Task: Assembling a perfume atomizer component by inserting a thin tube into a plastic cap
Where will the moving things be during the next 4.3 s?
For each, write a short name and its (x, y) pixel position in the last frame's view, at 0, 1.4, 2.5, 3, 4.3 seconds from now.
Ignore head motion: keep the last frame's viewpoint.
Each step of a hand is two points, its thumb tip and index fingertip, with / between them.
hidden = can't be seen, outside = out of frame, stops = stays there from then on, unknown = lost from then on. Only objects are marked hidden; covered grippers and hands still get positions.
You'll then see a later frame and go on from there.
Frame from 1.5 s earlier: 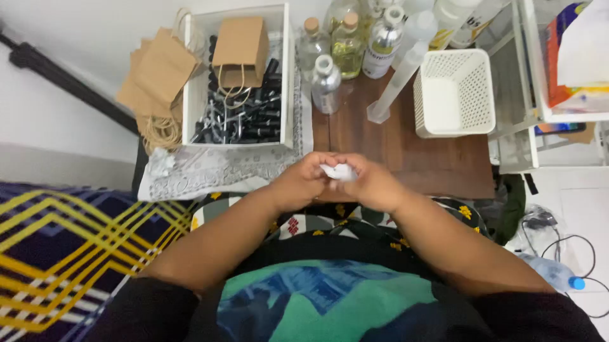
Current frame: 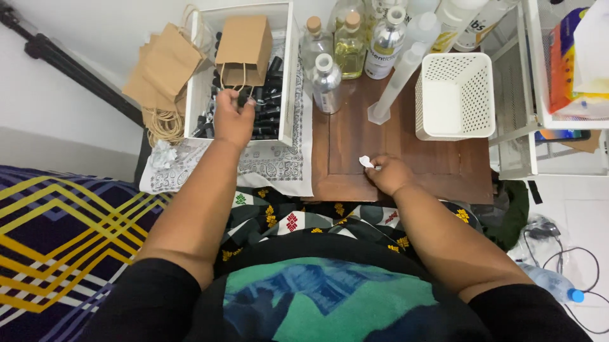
white tissue: (366, 161) (366, 162) (367, 150) (325, 191) (304, 208)
black atomizer spray cap: hidden (214, 112) (235, 116) (295, 153) (287, 171)
thin translucent plastic tube: hidden (242, 125) (260, 134) hidden hidden
left hand: (250, 103)/(238, 97) (201, 106)/(215, 110) (215, 105)/(238, 112) (303, 164)/(306, 143) (291, 178)/(294, 162)
right hand: (366, 170)/(369, 168) (366, 171)/(370, 168) (366, 160)/(370, 150) (315, 171)/(309, 152) (308, 206)/(301, 173)

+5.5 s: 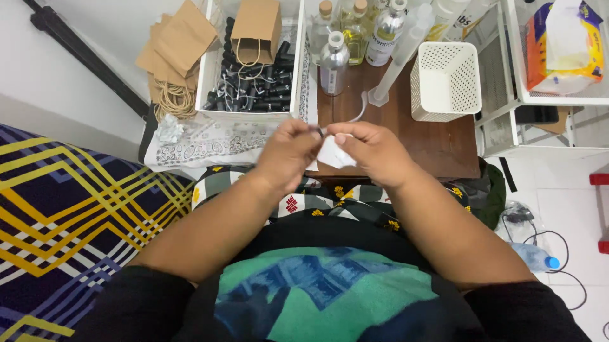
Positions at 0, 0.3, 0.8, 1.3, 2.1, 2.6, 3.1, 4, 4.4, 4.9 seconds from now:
white tissue: (335, 153) (342, 154) (397, 120) (384, 146) (367, 176) (377, 164) (365, 147) (357, 178) (353, 163) (346, 170)
black atomizer spray cap: (316, 132) (316, 137) (314, 142) (330, 141) (348, 147) (360, 152) (360, 150) (358, 142) stops
thin translucent plastic tube: (360, 113) (357, 121) (430, 93) (415, 116) (361, 134) (320, 144) (338, 160) (340, 158) (341, 157) (339, 151)
left hand: (318, 135)/(310, 129) (324, 143)/(307, 133) (331, 144)/(325, 140) (334, 144)/(330, 134) (363, 115)/(369, 114) (321, 123)/(319, 127) (347, 140)/(348, 148) (352, 181)/(345, 186) (340, 165)/(338, 174) (349, 180)/(343, 183)
right hand: (338, 137)/(329, 126) (341, 131)/(336, 133) (409, 99)/(404, 111) (391, 124)/(388, 131) (359, 159)/(361, 162) (377, 146)/(377, 148) (372, 125)/(365, 118) (359, 165)/(358, 166) (361, 159)/(352, 136) (348, 171)/(341, 162)

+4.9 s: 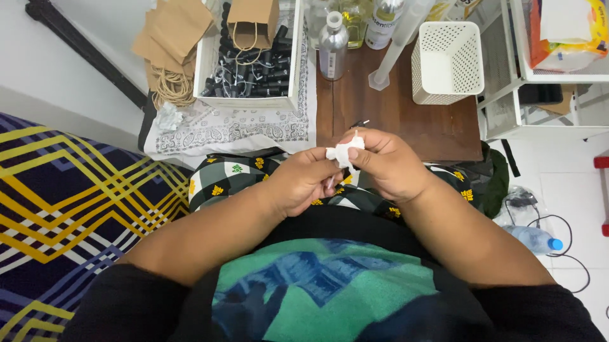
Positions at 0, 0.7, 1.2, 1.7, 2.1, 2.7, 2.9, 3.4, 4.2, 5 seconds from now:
white tissue: (344, 152) (348, 140) (336, 142) (348, 151) (365, 141) (348, 142) (350, 145) (346, 160) (355, 157) (377, 126)
thin translucent plastic tube: (336, 132) (333, 124) (325, 124) (339, 139) (352, 160) (335, 138) (337, 142) (333, 143) (326, 143) (345, 136)
left hand: (347, 162)/(341, 165) (336, 149)/(336, 152) (321, 132)/(321, 140) (341, 159)/(336, 164) (346, 172)/(343, 174) (341, 158)/(339, 160) (337, 149)/(341, 143) (334, 152)/(331, 172) (301, 127)/(301, 151) (327, 142)/(336, 150)
right hand: (346, 152)/(339, 144) (347, 145)/(342, 135) (336, 151)/(331, 151) (342, 149)/(336, 153) (359, 138)/(354, 137) (342, 146)/(338, 144) (344, 148)/(346, 156) (336, 165)/(336, 166) (346, 161)/(345, 161) (372, 126)/(374, 127)

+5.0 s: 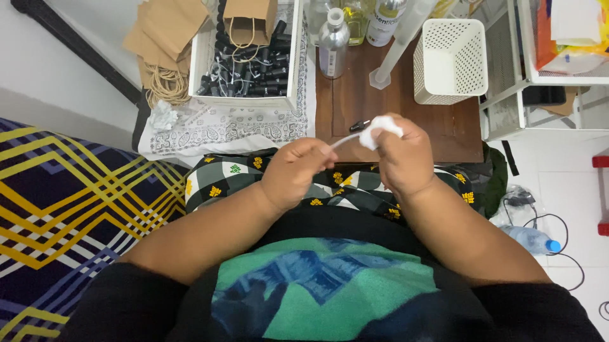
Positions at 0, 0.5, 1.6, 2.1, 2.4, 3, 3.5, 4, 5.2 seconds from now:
white tissue: (379, 130) (347, 153) (357, 151) (383, 131) (379, 134) (377, 129) (348, 150) (349, 162) (345, 145)
thin translucent plastic tube: (345, 140) (342, 134) (356, 138) (358, 153) (362, 160) (358, 154) (336, 126) (353, 137) (346, 131)
left hand: (328, 146)/(336, 155) (341, 160)/(340, 173) (339, 165)/(342, 179) (345, 161)/(353, 175) (355, 178)/(355, 190) (347, 167)/(346, 182) (339, 149)/(345, 170) (342, 169)/(335, 185) (340, 160)/(336, 163)
right hand: (373, 130)/(375, 131) (350, 150)/(332, 145) (338, 156)/(336, 149) (374, 132)/(368, 132) (374, 138)/(363, 140) (373, 130)/(364, 132) (358, 144)/(332, 146) (346, 147)/(341, 149) (337, 147)/(333, 153)

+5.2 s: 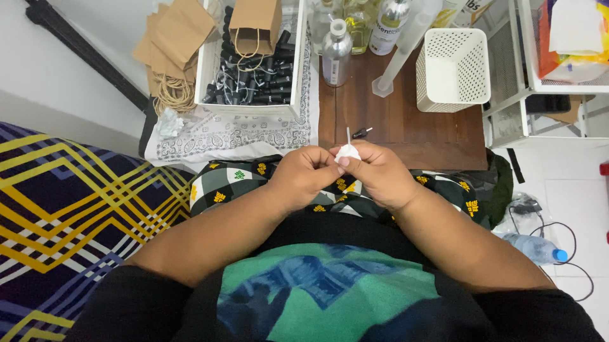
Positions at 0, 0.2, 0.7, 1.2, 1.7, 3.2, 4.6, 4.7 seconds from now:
white tissue: (347, 153) (354, 149) (401, 113) (349, 146) (363, 144) (385, 135) (369, 137) (375, 133)
thin translucent plastic tube: (348, 139) (359, 134) (364, 161) (363, 136) (353, 156) (359, 156) (350, 157) (352, 156)
left hand: (342, 168)/(338, 171) (346, 167)/(344, 170) (345, 171)/(346, 180) (333, 146)/(333, 157) (345, 172)/(341, 178) (342, 166)/(339, 177) (337, 164)/(332, 176) (337, 164)/(332, 177)
right hand: (340, 155)/(336, 160) (345, 152)/(339, 152) (399, 110)/(387, 107) (339, 150)/(333, 140) (356, 146)/(349, 146) (377, 135)/(370, 139) (365, 137)/(355, 141) (369, 132)/(361, 135)

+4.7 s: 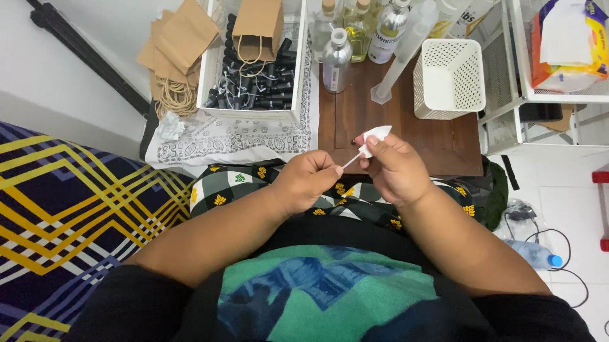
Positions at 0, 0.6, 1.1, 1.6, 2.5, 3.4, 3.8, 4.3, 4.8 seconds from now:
white tissue: (375, 138) (349, 154) (359, 147) (384, 125) (338, 157) (356, 149) (366, 142) (358, 149) (375, 134)
thin translucent plastic tube: (352, 160) (348, 132) (352, 163) (339, 140) (345, 142) (348, 167) (350, 161) (345, 164) (356, 162)
left hand: (338, 167)/(333, 180) (343, 161)/(336, 175) (340, 177)/(337, 183) (336, 165)/(338, 175) (338, 167)/(334, 166) (338, 180)/(339, 179) (334, 175)/(340, 173) (340, 165)/(345, 167) (339, 175)/(341, 178)
right hand: (369, 137)/(361, 139) (356, 157)/(346, 168) (351, 156)/(349, 162) (381, 133)/(372, 118) (339, 162)/(334, 154) (354, 149)/(353, 143) (364, 141)/(365, 139) (352, 149)/(353, 144) (377, 130)/(373, 127)

